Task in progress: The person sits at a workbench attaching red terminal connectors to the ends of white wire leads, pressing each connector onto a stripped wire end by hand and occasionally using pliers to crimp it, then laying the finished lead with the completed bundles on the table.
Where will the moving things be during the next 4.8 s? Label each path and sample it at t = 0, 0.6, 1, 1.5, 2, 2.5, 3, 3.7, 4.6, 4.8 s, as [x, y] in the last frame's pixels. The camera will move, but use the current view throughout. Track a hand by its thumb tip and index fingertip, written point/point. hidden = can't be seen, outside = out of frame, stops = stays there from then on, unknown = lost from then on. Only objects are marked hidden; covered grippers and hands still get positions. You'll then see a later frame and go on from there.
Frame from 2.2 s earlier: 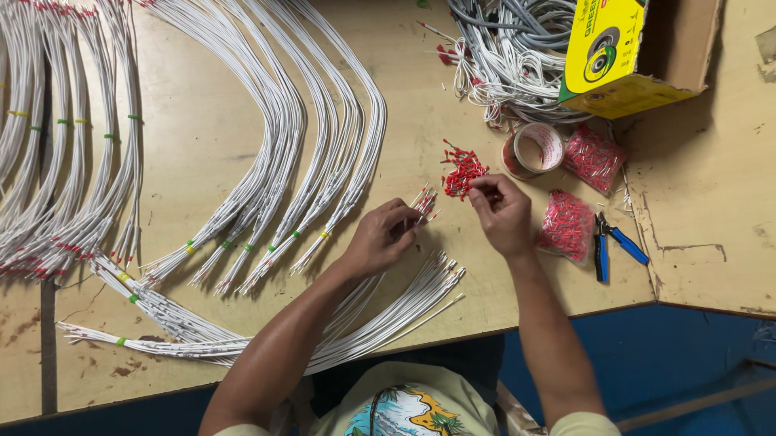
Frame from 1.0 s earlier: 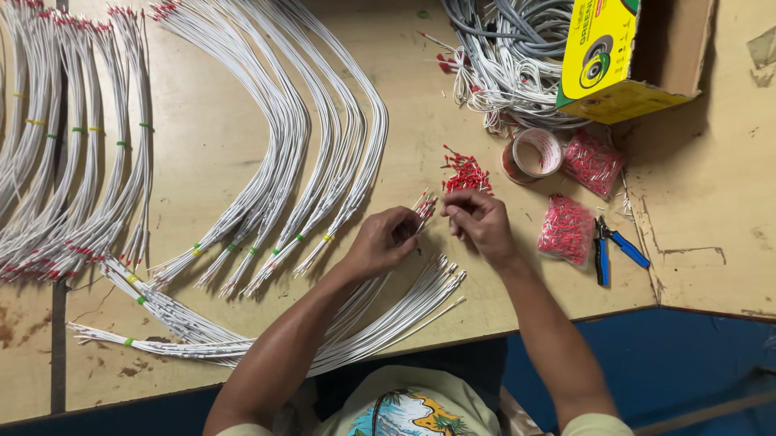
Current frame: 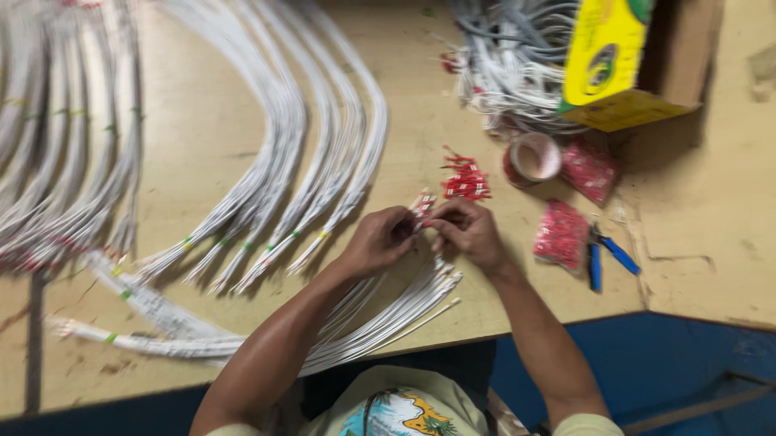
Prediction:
small red terminal connector: hidden hidden hidden hidden hidden [461, 209] [453, 200] [429, 213] [427, 217] [424, 220]
left hand: [415, 242]/[413, 228] [399, 241]/[401, 229] [409, 240]/[408, 227] [412, 238]/[410, 227] [412, 237]/[412, 227] [410, 234]/[412, 228] [401, 233]/[402, 224] [411, 237]/[412, 227] stops
right hand: [430, 221]/[429, 217] [415, 223]/[414, 219] [424, 222]/[423, 216] [422, 225]/[423, 220] [458, 201]/[461, 194] [463, 213]/[467, 205] [450, 212]/[456, 210] [432, 209]/[431, 202] [433, 214]/[432, 209] [428, 220]/[426, 216]

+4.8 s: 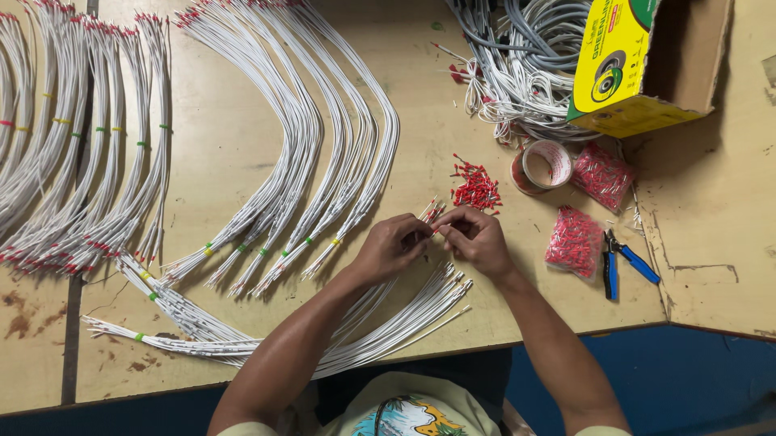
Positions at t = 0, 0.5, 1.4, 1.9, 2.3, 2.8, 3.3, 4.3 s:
white wire bundle with green tape and red-tipped ends: [346, 325] [342, 331] [304, 344] [304, 344] [304, 344] [296, 347] [301, 338] [296, 359]
left hand: [426, 244]/[429, 234] [420, 226]/[421, 218] [197, 332]/[199, 316] [196, 357]/[204, 327] [206, 364]/[205, 351] [197, 375]/[192, 362] [189, 366]/[195, 345] [394, 307]/[383, 300]
right hand: [439, 227]/[437, 223] [442, 217]/[440, 206] [459, 229]/[460, 224] [464, 225]/[461, 222] [427, 262]/[422, 253] [378, 325]/[353, 298] [377, 300]/[367, 292] [413, 289]/[396, 274]

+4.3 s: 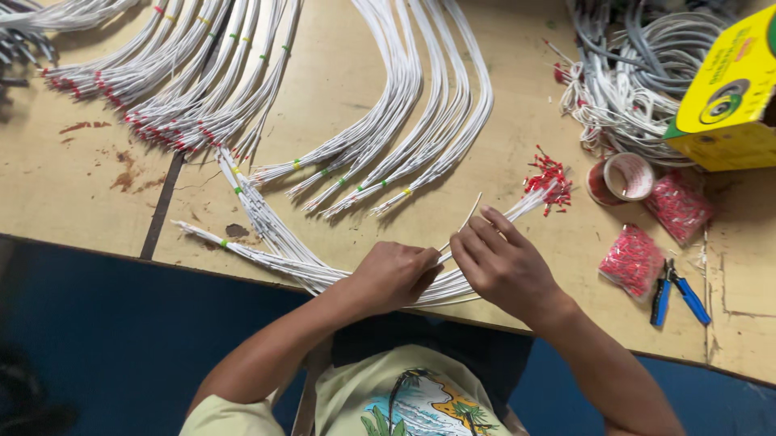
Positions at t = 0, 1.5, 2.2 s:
white wire bundle with green tape and red-tipped ends: [352, 279] [483, 173] [483, 144]
left hand: [439, 271]/[430, 262] [461, 197]/[461, 189] [458, 190]/[458, 177]
right hand: [468, 254]/[458, 235] outside [466, 22]/[484, 13]

